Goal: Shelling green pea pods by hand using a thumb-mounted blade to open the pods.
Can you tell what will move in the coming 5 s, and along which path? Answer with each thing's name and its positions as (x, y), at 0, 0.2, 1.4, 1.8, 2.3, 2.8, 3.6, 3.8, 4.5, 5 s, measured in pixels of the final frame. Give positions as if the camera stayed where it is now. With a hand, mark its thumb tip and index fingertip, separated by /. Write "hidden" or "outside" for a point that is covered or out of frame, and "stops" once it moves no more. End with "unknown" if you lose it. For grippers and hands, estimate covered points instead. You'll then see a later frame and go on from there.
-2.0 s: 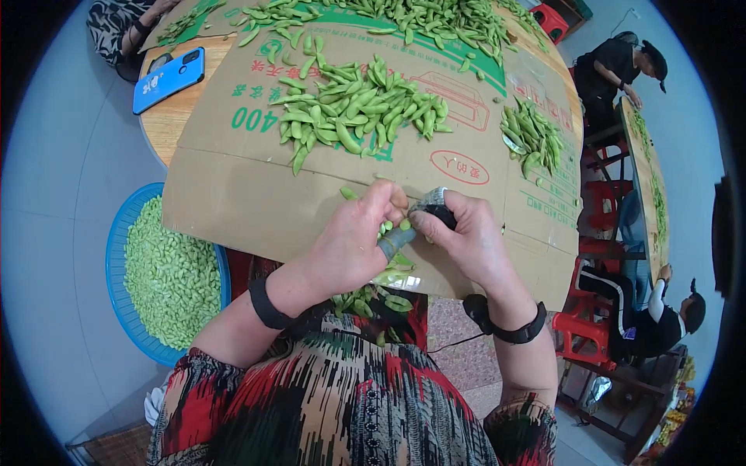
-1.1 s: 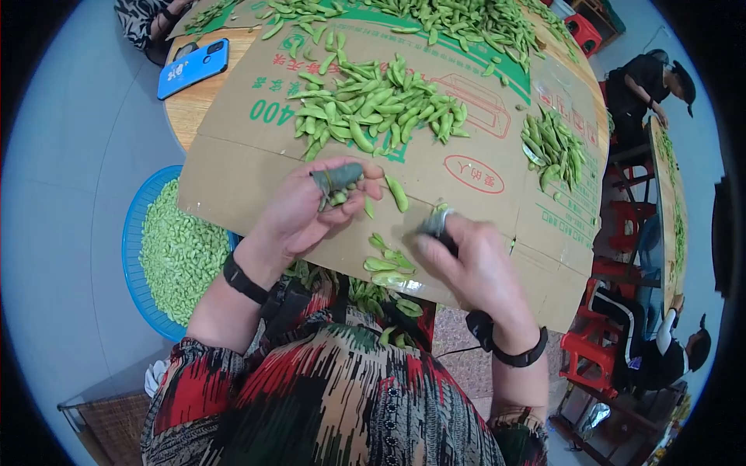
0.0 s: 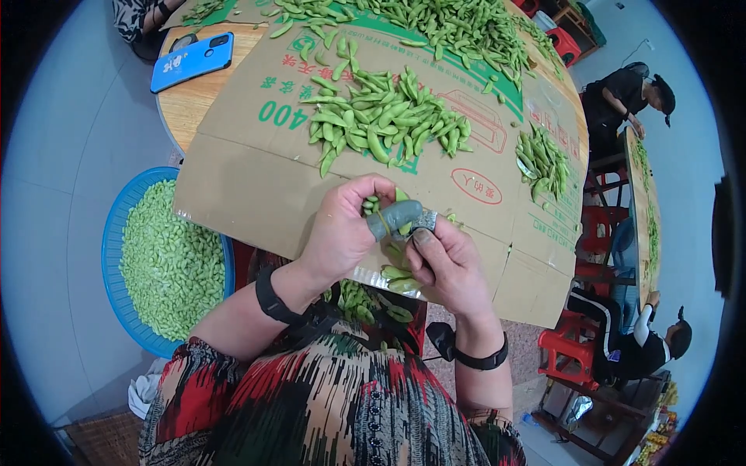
green pea pod: (404, 219) (410, 236) (449, 225) (419, 228) (428, 241) (421, 215) hidden hidden hidden hidden
green pea pod: hidden hidden hidden hidden hidden hidden (429, 221) (425, 218) (426, 233) (427, 241)
handful of shelled peas: (371, 205) hidden hidden (383, 204) hidden hidden (396, 200) (391, 200) hidden hidden
small black-handled blade: (422, 242) (428, 252) (468, 241) (441, 263) (440, 261) (451, 176) (461, 215) (448, 255) (442, 269) (440, 268)
left hand: (405, 209)/(401, 201) (408, 216)/(410, 210) (416, 228)/(432, 213) (415, 217)/(414, 210) (425, 235)/(431, 223) (407, 220)/(419, 207) (420, 211)/(424, 193) (417, 210)/(417, 194) (411, 217)/(432, 218) (426, 227)/(434, 221)
right hand: (418, 232)/(409, 245) (423, 228)/(414, 243) (458, 228)/(456, 230) (438, 234)/(427, 246) (435, 239)/(421, 242) (435, 173)/(436, 170) (441, 214)/(442, 222) (446, 226)/(437, 245) (438, 241)/(423, 247) (443, 240)/(425, 250)

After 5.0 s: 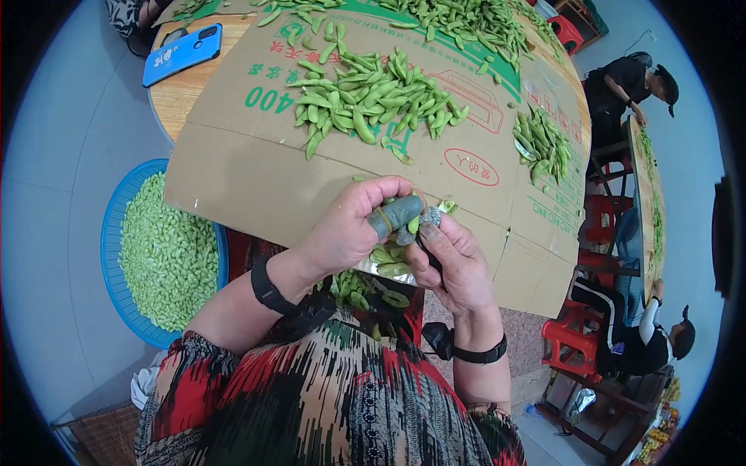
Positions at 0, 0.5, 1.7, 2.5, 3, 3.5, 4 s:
green pea pod: (414, 224) (423, 203) (428, 199) (418, 190) (416, 191) (391, 195) (408, 197)
handful of shelled peas: hidden (389, 210) (389, 201) (378, 196) (388, 201) (379, 201) (371, 202)
small black-handled blade: (429, 252) (443, 233) (448, 246) (429, 242) (444, 223) (419, 126) (459, 175)
left hand: (412, 209)/(422, 202) (418, 224)/(416, 212) (411, 207)/(428, 191) (407, 205)/(412, 198) (422, 214)/(425, 190) (391, 206)/(401, 199) (402, 212)/(411, 197)
right hand: (431, 222)/(413, 233) (432, 224)/(429, 239) (450, 208)/(438, 206) (429, 218)/(414, 226) (429, 213)/(420, 217) (421, 136)/(426, 129) (453, 174)/(464, 175)

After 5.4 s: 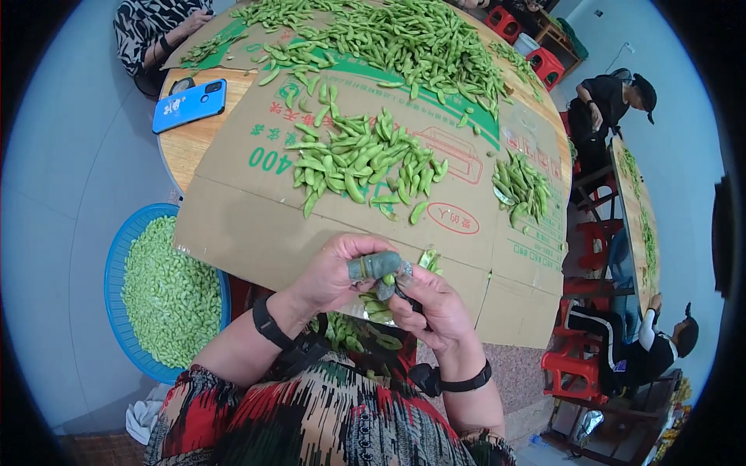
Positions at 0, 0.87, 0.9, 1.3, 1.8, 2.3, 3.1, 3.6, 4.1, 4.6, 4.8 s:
green pea pod: (388, 280) (407, 291) (407, 291) (416, 296) hidden hidden hidden hidden hidden hidden hidden
green pea pod: (418, 212) (418, 212) (418, 212) (418, 212) (419, 203) (399, 255) (405, 263) hidden hidden hidden hidden
handful of shelled peas: hidden (376, 271) (377, 272) (367, 262) (354, 250) (370, 241) (384, 245) hidden hidden hidden hidden
small black-handled blade: (408, 297) (429, 268) (430, 268) (430, 266) (436, 215) (426, 288) (422, 288) (424, 257) (424, 225) (422, 253) (408, 231)
left hand: (389, 260)/(400, 257) (401, 279)/(403, 236) (401, 280)/(404, 238) (376, 250)/(382, 236) (366, 220)/(382, 215) (397, 243)/(404, 234) (405, 262)/(416, 240) (383, 265)/(394, 250) (363, 256)/(379, 240) (354, 234)/(368, 225) (356, 237)/(371, 222)
right hand: (406, 273)/(392, 283) (413, 261)/(407, 259) (413, 263)/(409, 262) (414, 280)/(414, 288) (422, 219)/(443, 222) (421, 262)/(414, 279) (422, 261)/(413, 266) (404, 254)/(412, 256) (404, 230)/(411, 229) (402, 261)/(409, 253) (403, 243)/(420, 234)

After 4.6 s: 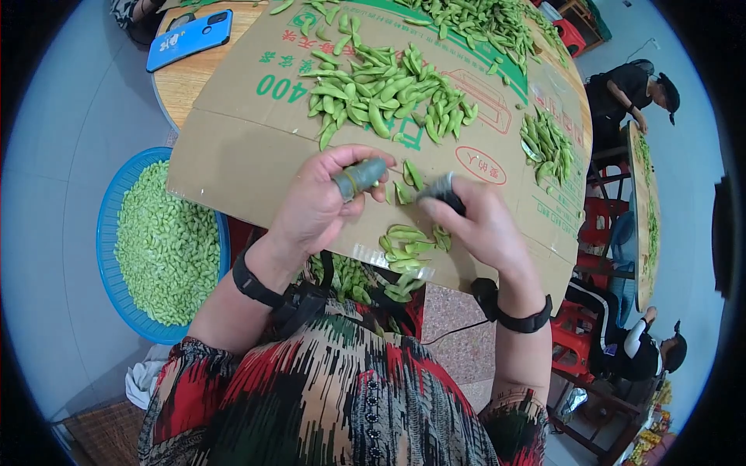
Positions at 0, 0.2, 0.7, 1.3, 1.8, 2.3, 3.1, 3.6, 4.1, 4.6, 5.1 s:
green pea pod: (415, 175) (414, 172) (424, 213) (425, 207) (421, 191) hidden hidden hidden hidden hidden hidden
green pea pod: hidden hidden hidden hidden hidden hidden (383, 187) (383, 187) (430, 196) (412, 212) (411, 223)
handful of shelled peas: hidden hidden (387, 181) (384, 189) (394, 195) (401, 207) hidden hidden hidden hidden hidden
small black-handled blade: (450, 202) (433, 177) (455, 246) (442, 239) (446, 229) (456, 198) (426, 120) (496, 119) (470, 200) (451, 254) (448, 256)
left hand: (380, 174)/(394, 165) (381, 178)/(398, 162) (414, 195)/(425, 178) (416, 194)/(425, 185) (428, 213)/(432, 196) (417, 214)/(439, 171) (140, 187)/(142, 172) (127, 232)/(129, 199) (398, 228)/(420, 206) (432, 199)/(435, 196) (433, 211)/(429, 208)
right hand: (428, 209)/(435, 201) (427, 190)/(445, 181) (437, 210)/(431, 218) (439, 211)/(428, 228) (440, 204)/(433, 221) (436, 199)/(435, 203) (430, 127)/(444, 123) (490, 123)/(489, 107) (453, 202)/(453, 206) (455, 225)/(439, 237) (444, 232)/(430, 234)

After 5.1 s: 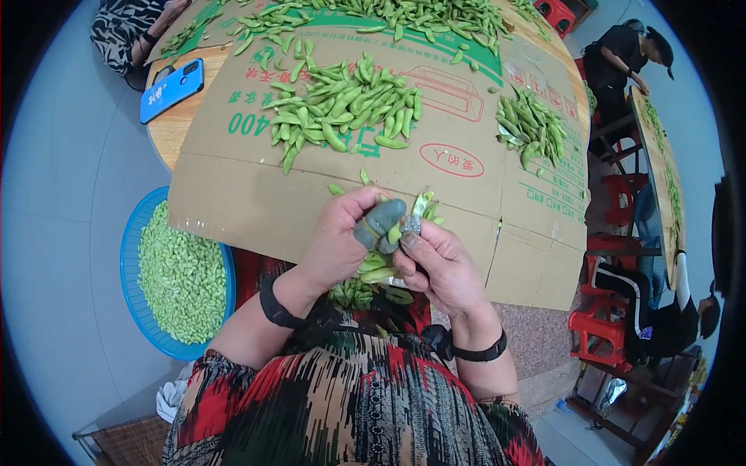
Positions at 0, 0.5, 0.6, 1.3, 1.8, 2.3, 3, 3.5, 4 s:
green pea pod: (394, 230) (404, 219) (396, 213) (402, 223) hidden hidden hidden hidden hidden
green pea pod: hidden hidden hidden (414, 162) (385, 214) (381, 225) (381, 212) (363, 223) hidden
green pea pod: hidden hidden hidden (382, 178) (382, 178) (382, 178) (382, 178) (382, 176) (377, 227)
small black-handled blade: (416, 259) (428, 222) (431, 215) (444, 169) (416, 221) (398, 250) (406, 226) (407, 194) (412, 223)
left hand: (394, 216)/(392, 213) (391, 217)/(403, 205) (377, 211)/(396, 197) (379, 236)/(399, 203) (377, 205)/(384, 189) (376, 212)/(378, 198) (378, 208)/(387, 191) (350, 228)/(370, 207) (371, 228)/(382, 202)
right hand: (409, 235)/(395, 239) (411, 224)/(406, 241) (414, 194)/(414, 203) (422, 177)/(436, 171) (399, 219)/(400, 227) (395, 225)/(386, 242) (391, 216)/(388, 228) (401, 196)/(415, 196) (392, 223)/(406, 224)

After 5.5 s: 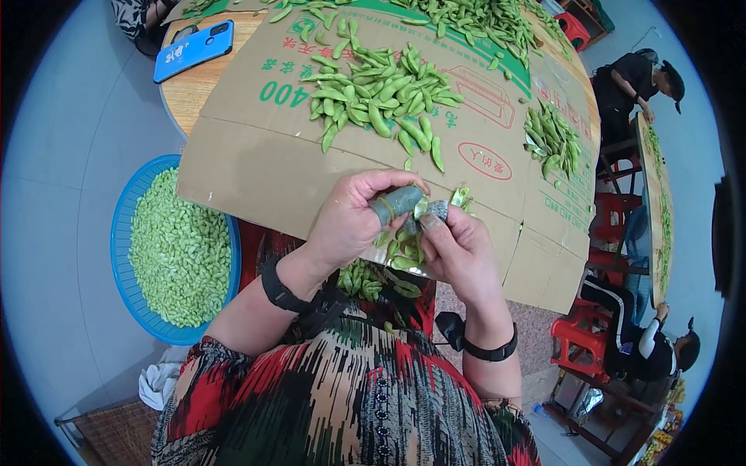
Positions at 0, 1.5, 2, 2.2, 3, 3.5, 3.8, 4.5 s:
green pea pod: (406, 142) (424, 195) (427, 204) (429, 217) (404, 210) hidden hidden hidden
green pea pod: (437, 153) (437, 153) (437, 153) (437, 153) (443, 148) (427, 203) (418, 201) (419, 182)
small black-handled blade: hidden (444, 210) (442, 231) (449, 244) (457, 152) (451, 228) (442, 237) (446, 224)
left hand: (410, 201)/(422, 190) (413, 193)/(428, 188) (418, 198)/(425, 180) (419, 217)/(429, 192) (386, 212)/(416, 197) (412, 196)/(427, 182) (414, 188)/(417, 176) (420, 196)/(428, 176)
right hand: (432, 215)/(424, 235) (435, 206)/(425, 203) (442, 208)/(429, 221) (444, 213)/(436, 226) (454, 154)/(458, 142) (440, 199)/(428, 212) (440, 209)/(431, 233) (441, 202)/(435, 221)

